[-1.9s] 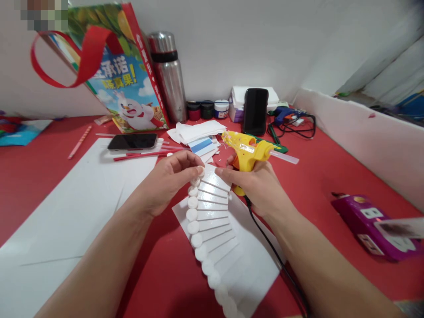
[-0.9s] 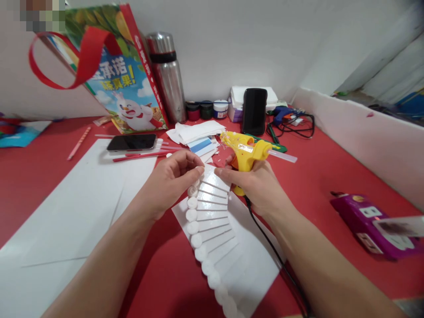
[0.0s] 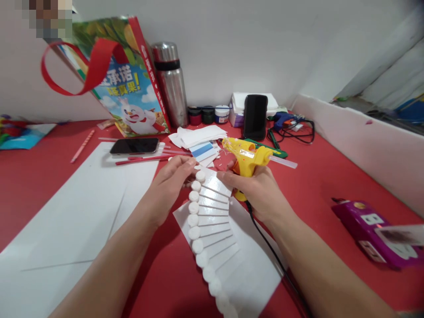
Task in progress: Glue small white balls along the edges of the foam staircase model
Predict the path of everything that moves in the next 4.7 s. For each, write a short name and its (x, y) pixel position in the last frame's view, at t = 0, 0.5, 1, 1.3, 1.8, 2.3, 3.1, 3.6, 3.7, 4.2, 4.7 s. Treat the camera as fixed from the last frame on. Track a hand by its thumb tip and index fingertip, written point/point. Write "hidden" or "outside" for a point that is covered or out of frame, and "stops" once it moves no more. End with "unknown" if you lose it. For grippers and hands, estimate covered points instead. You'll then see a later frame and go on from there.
yellow hot glue gun: (248, 157) (248, 157) (248, 157) (246, 157) (243, 157) (244, 158) (244, 158) (250, 154) (255, 152) (261, 150) (263, 149)
left hand: (196, 158)/(198, 166) (206, 167)/(200, 165) (197, 160)/(200, 167) (204, 172)/(200, 176) (205, 171)/(205, 178) (209, 178)/(198, 179) (204, 180)/(204, 177) (168, 147)/(164, 146) (151, 134)/(149, 134) (179, 161)/(180, 159) (183, 162)/(184, 162)
right hand: (218, 173)/(230, 171) (220, 174)/(230, 169) (218, 171)/(231, 169) (216, 172)/(229, 171) (213, 174)/(225, 174) (214, 177)/(227, 172) (213, 177)/(226, 172) (232, 153)/(233, 165) (237, 148)/(238, 164) (241, 146)/(243, 162) (242, 145)/(244, 163)

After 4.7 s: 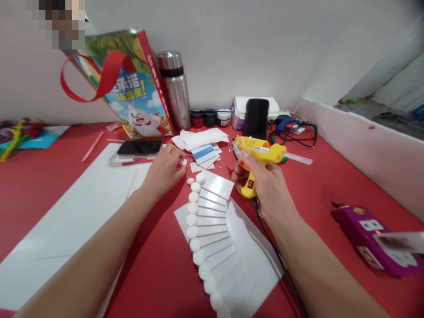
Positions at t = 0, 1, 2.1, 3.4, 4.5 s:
yellow hot glue gun: (259, 153) (257, 151) (258, 152) (248, 164) (240, 170)
left hand: (184, 163)/(185, 163) (183, 162)/(188, 157) (183, 165)/(188, 149) (183, 163)/(181, 154) (188, 165)/(189, 161)
right hand: (239, 148)/(241, 165) (240, 148)/(242, 163) (240, 149)/(241, 164) (231, 170)/(232, 190) (220, 183)/(238, 203)

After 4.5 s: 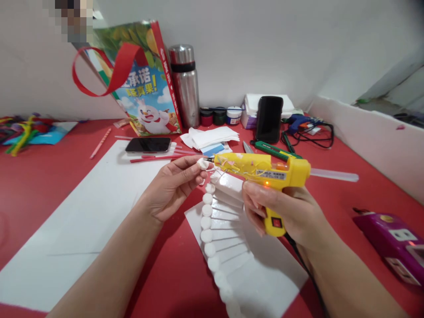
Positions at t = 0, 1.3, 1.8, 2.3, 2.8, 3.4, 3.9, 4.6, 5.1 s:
yellow hot glue gun: (268, 172) (267, 172) (266, 171) (267, 171) (266, 172) (263, 173) (289, 155) (271, 160) (272, 160)
small white foam ball: (203, 163) (202, 163) (202, 162) (202, 163) (202, 163) (199, 159) (198, 158) (217, 162) (222, 166)
left hand: (204, 166)/(204, 160) (203, 166)/(201, 160) (201, 165)/(200, 158) (202, 166)/(201, 160) (203, 167)/(202, 161) (201, 163)/(198, 157) (199, 160)/(197, 155) (225, 165)/(219, 159) (224, 168)/(226, 163)
right hand: (246, 186)/(263, 208) (244, 187)/(243, 193) (243, 183)/(243, 200) (242, 185)/(260, 207) (241, 185)/(246, 199) (238, 185)/(234, 192) (270, 156)/(259, 175) (243, 170)/(252, 175) (242, 173)/(251, 175)

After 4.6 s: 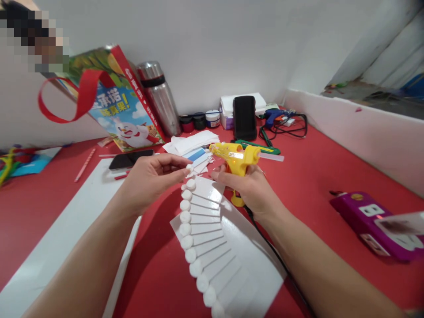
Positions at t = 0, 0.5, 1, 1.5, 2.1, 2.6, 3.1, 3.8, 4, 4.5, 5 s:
small white foam ball: (189, 168) (193, 171) (195, 175) stops
left hand: (195, 170)/(192, 164) (194, 173)/(198, 167) (195, 174)/(199, 172) (192, 175)/(203, 176) (192, 163)/(194, 167) (196, 170)/(198, 176) (198, 168)/(197, 173) (202, 176)/(200, 173) (202, 178)/(198, 171) (200, 178)/(198, 171) (207, 176)/(205, 175)

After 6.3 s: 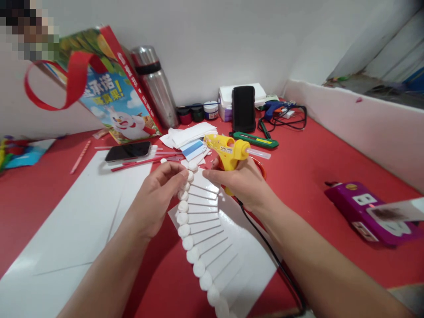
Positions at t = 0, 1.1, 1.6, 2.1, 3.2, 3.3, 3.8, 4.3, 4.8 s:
yellow hot glue gun: (229, 152) (220, 153) (221, 154) (221, 154) (218, 149) (220, 150) (208, 145) (198, 148) (197, 147)
left hand: (193, 171)/(187, 173) (193, 173)/(188, 162) (192, 171)/(194, 157) (192, 171)/(196, 158) (192, 172)/(192, 164) stops
right hand: (203, 170)/(216, 171) (202, 173)/(208, 168) (202, 172)/(207, 166) (202, 172)/(206, 166) (198, 168)/(206, 162) (200, 166)/(207, 160) (191, 166)/(201, 161) (194, 168)/(193, 160) (195, 166)/(192, 162)

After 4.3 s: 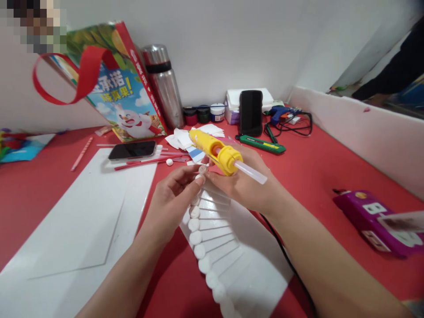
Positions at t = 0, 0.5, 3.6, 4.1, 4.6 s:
yellow hot glue gun: (215, 151) (213, 151) (329, 190) stops
white foam staircase model: (213, 232) (213, 232) (218, 244) stops
small white foam ball: (203, 170) (203, 169) (199, 178) stops
left hand: (206, 177)/(203, 168) (207, 176)/(205, 169) (166, 174)/(150, 158) (170, 173)/(157, 159) (174, 175)/(164, 159)

